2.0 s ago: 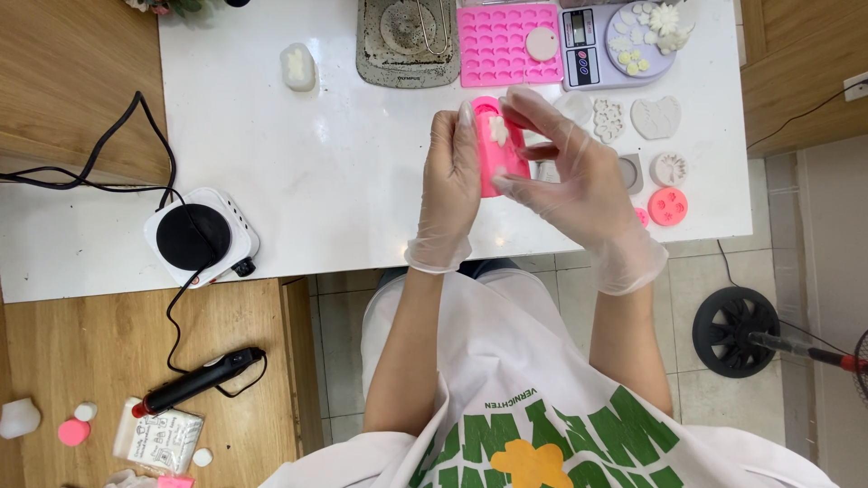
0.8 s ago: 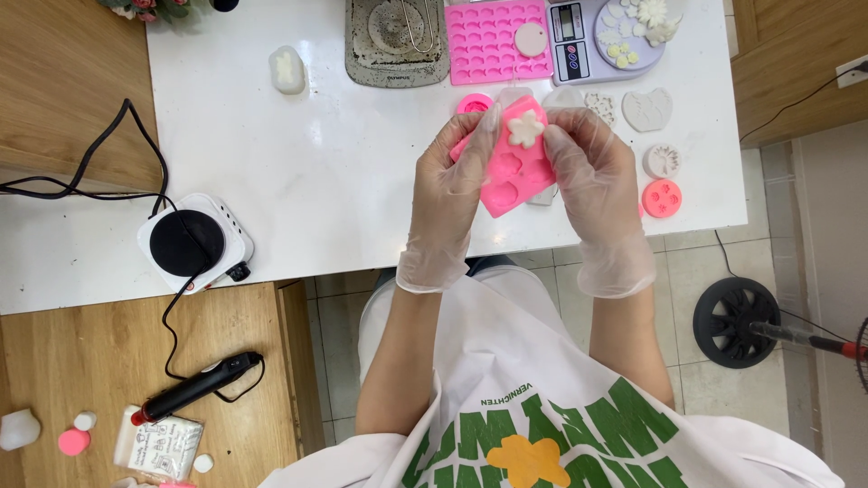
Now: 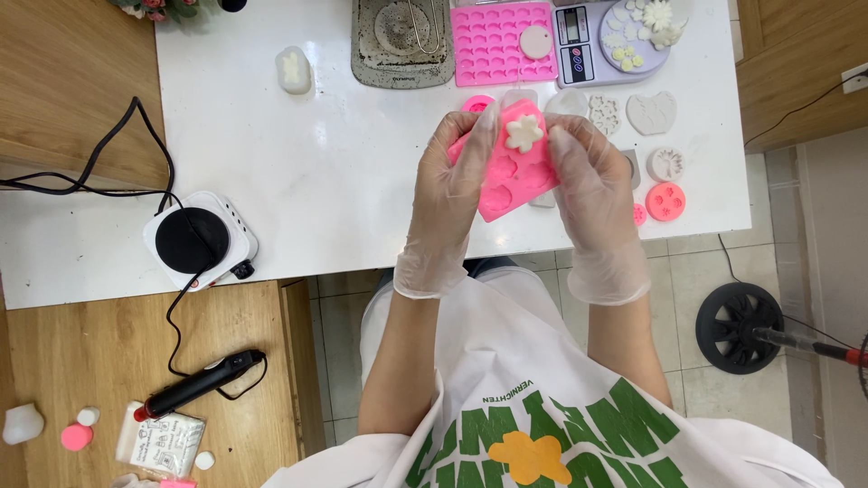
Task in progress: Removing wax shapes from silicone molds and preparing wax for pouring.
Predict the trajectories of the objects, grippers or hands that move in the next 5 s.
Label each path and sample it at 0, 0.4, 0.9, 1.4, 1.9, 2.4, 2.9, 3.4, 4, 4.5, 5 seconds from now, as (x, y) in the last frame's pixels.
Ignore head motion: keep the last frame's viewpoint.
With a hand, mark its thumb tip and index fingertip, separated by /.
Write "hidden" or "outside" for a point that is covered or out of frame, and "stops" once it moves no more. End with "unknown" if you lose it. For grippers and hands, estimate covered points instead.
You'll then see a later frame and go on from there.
square pink silicone flower mold: (509, 160) (506, 181) (506, 190) (505, 142) (498, 141) (490, 109) (291, 199) (293, 243) (295, 251) (421, 177) (445, 194)
white five-petal wax flower: (523, 133) (529, 164) (529, 165) (545, 137) (538, 139) (416, 213) (350, 253) (340, 229) (331, 199) (469, 168) (619, 113)
white ruffled wax flower: hidden hidden hidden (502, 114) (495, 111) (492, 87) (276, 187) (281, 234) (283, 240) (411, 156) (437, 174)
tiny white wax bud: hidden hidden hidden (483, 134) (475, 131) (346, 176) (276, 200) (280, 245) (282, 253) (401, 176) (426, 189)
left hand: (483, 117)/(493, 136) (510, 134)/(512, 158) (501, 126)/(502, 151) (532, 166)/(505, 127) (525, 162)/(496, 135) (518, 119)/(482, 114) (309, 196)/(285, 197) (304, 244)/(285, 242) (309, 245)/(294, 244) (439, 192)/(413, 171) (454, 208)/(444, 184)
right hand: (559, 126)/(531, 128) (551, 131)/(529, 133) (542, 129)/(526, 141) (574, 110)/(554, 117) (564, 119)/(548, 118) (524, 103)/(516, 79) (491, 172)/(492, 164) (348, 246)/(339, 215) (336, 220)/(338, 192) (463, 194)/(472, 157) (594, 136)/(623, 113)

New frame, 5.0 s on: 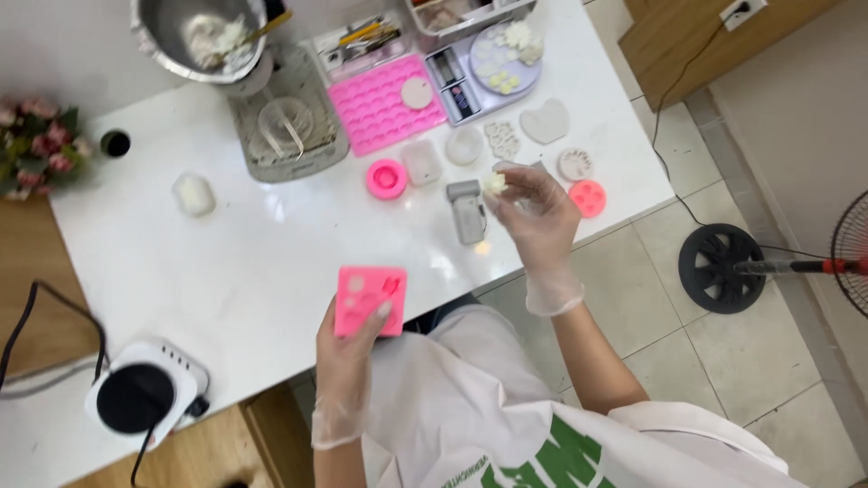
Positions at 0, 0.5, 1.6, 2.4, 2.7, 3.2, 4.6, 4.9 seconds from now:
square pink silicone flower mold: (370, 300) (348, 280) (340, 280) (341, 253) (369, 184) (389, 288) (389, 367) (392, 362)
white five-petal wax flower: (495, 183) (540, 68) (514, 65) stops
white ruffled wax flower: (355, 283) (335, 265) (328, 265) (326, 238) (345, 163) (372, 260) (373, 332) (377, 331)
tiny white wax bud: (350, 302) (329, 281) (322, 279) (323, 254) (343, 187) hidden (359, 364) hidden
left hand: (382, 313)/(368, 287) (358, 288)/(349, 275) (350, 285)/(340, 275) (345, 256)/(345, 250) (340, 203)/(370, 180) (345, 297)/(383, 300) (309, 334)/(349, 376) (334, 326)/(361, 359)
right hand: (487, 201)/(503, 173) (536, 76)/(545, 64) (520, 71)/(525, 67) (547, 61)/(550, 58) (513, 107)/(465, 111) (405, 238)/(387, 234) (416, 289)/(395, 293) (403, 294)/(389, 305)

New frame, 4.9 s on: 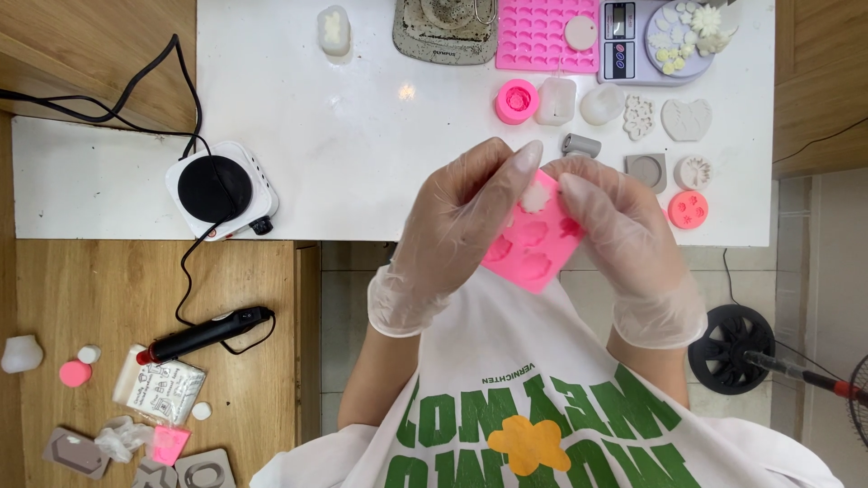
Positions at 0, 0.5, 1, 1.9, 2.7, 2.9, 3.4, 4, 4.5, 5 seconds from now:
square pink silicone flower mold: (533, 233) (524, 248) (517, 214) (564, 146) (573, 147) (574, 146) (596, 155) (582, 169) (570, 164) (552, 177)
white ruffled wax flower: (534, 197) (530, 212) (515, 181) (543, 173) (547, 173) (554, 168) (551, 163) (547, 172) (540, 165) (557, 164)
left hand: (530, 157)/(521, 209) (538, 166)/(507, 230) (516, 144)/(497, 199) (537, 153)/(534, 185) (533, 137)/(556, 182) (528, 138)/(550, 179) (535, 149)/(549, 171) (526, 147)/(546, 174) (517, 139)/(518, 177) (531, 143)/(532, 167)
right hand: (566, 179)/(535, 188) (545, 184)/(536, 212) (535, 187)/(518, 194) (554, 153)/(567, 134) (567, 154)/(574, 134) (568, 152)/(575, 135) (578, 159)/(602, 143) (582, 156)/(587, 150) (555, 143)/(648, 97) (568, 161)/(568, 130)

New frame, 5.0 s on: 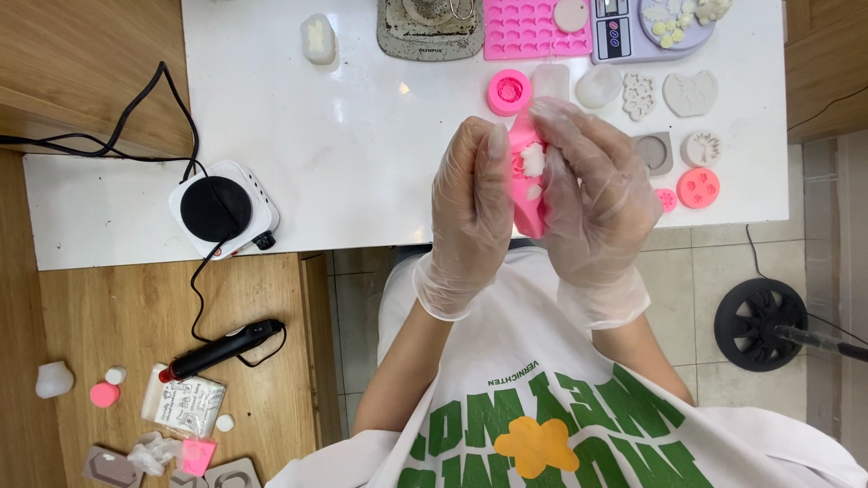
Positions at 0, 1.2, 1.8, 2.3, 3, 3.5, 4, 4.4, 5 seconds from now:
square pink silicone flower mold: (529, 174) (539, 179) (542, 188) (559, 203) (539, 196) (508, 206) (509, 199) (503, 209) (554, 144)
white ruffled wax flower: (533, 160) (546, 144) (541, 154) (566, 172) (695, 104) (740, 38) (730, 26) (724, 22) (716, 26)
tiny white wax bud: (533, 192) (530, 189) (514, 192) (534, 208) (515, 191) (484, 198) (485, 192) (478, 202) (527, 139)
left hand: (501, 141)/(507, 164) (501, 142)/(502, 170) (490, 139)/(517, 169) (527, 149)/(516, 189) (507, 132)/(520, 180) (486, 144)/(491, 188) (488, 138)/(493, 183) (479, 149)/(486, 192) (520, 75)/(537, 124)
right hand: (546, 155)/(543, 124) (554, 146)/(562, 119) (552, 194)/(571, 120) (544, 205)/(566, 149) (659, 126)/(692, 97) (722, 54)/(735, 50) (711, 48)/(728, 40) (712, 47)/(728, 36) (687, 94)/(638, 91)

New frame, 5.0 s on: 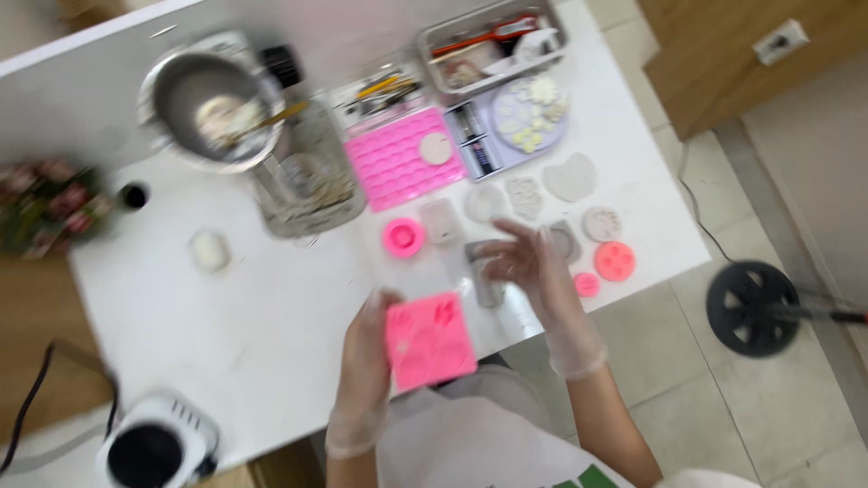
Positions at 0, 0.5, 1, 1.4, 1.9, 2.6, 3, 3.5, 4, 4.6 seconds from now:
square pink silicone flower mold: (430, 340) (394, 389) (404, 484) outside outside outside outside outside (396, 482) (406, 477)
tiny white wax bud: (403, 347) (367, 391) (376, 447) outside outside outside (375, 473) (377, 457) (382, 446) (414, 422)
left hand: (371, 298)/(411, 318) (326, 471)/(366, 436) outside outside outside outside outside outside (342, 468)/(379, 474) (363, 442)/(391, 462)
right hand: (538, 224)/(502, 220) (437, 360)/(435, 318) (405, 417)/(415, 411) (417, 428)/(424, 443) outside (377, 487)/(362, 471) (378, 471)/(374, 467) (385, 444)/(374, 451) (391, 411)/(385, 412) (408, 421)/(402, 410)

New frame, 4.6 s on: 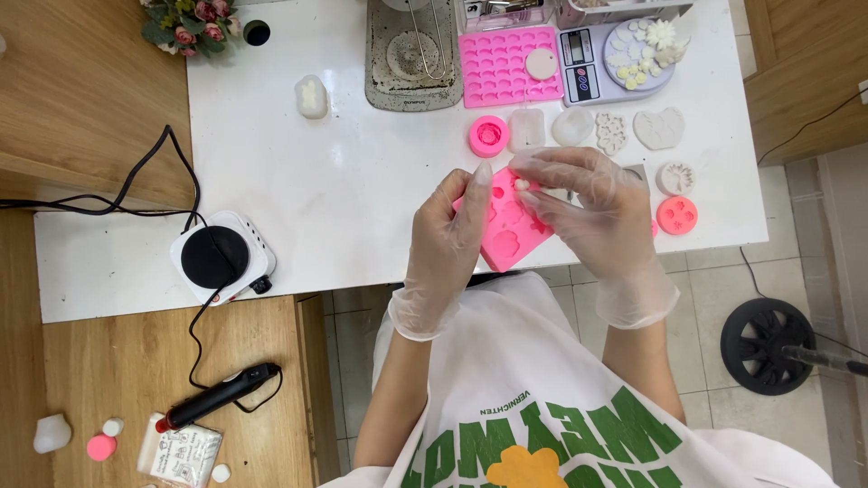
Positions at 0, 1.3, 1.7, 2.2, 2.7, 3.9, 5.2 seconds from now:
square pink silicone flower mold: (506, 221) (486, 199) (488, 186) (485, 182) (486, 184) (483, 179) (579, 225)
tiny white wax bud: (522, 184) (662, 95) (668, 65) (674, 53) (670, 55) hidden hidden
left hand: (488, 170)/(491, 216) (465, 171)/(467, 203) (468, 160)/(474, 188) (467, 155)/(471, 184) (466, 158)/(472, 185) (463, 154)/(469, 181) (440, 245)/(440, 256)
right hand: (515, 187)/(519, 167) (664, 99)/(665, 96) (666, 71)/(674, 66) (672, 57)/(680, 56) (669, 65)/(679, 56) (681, 70)/(694, 57) (591, 227)/(598, 236)

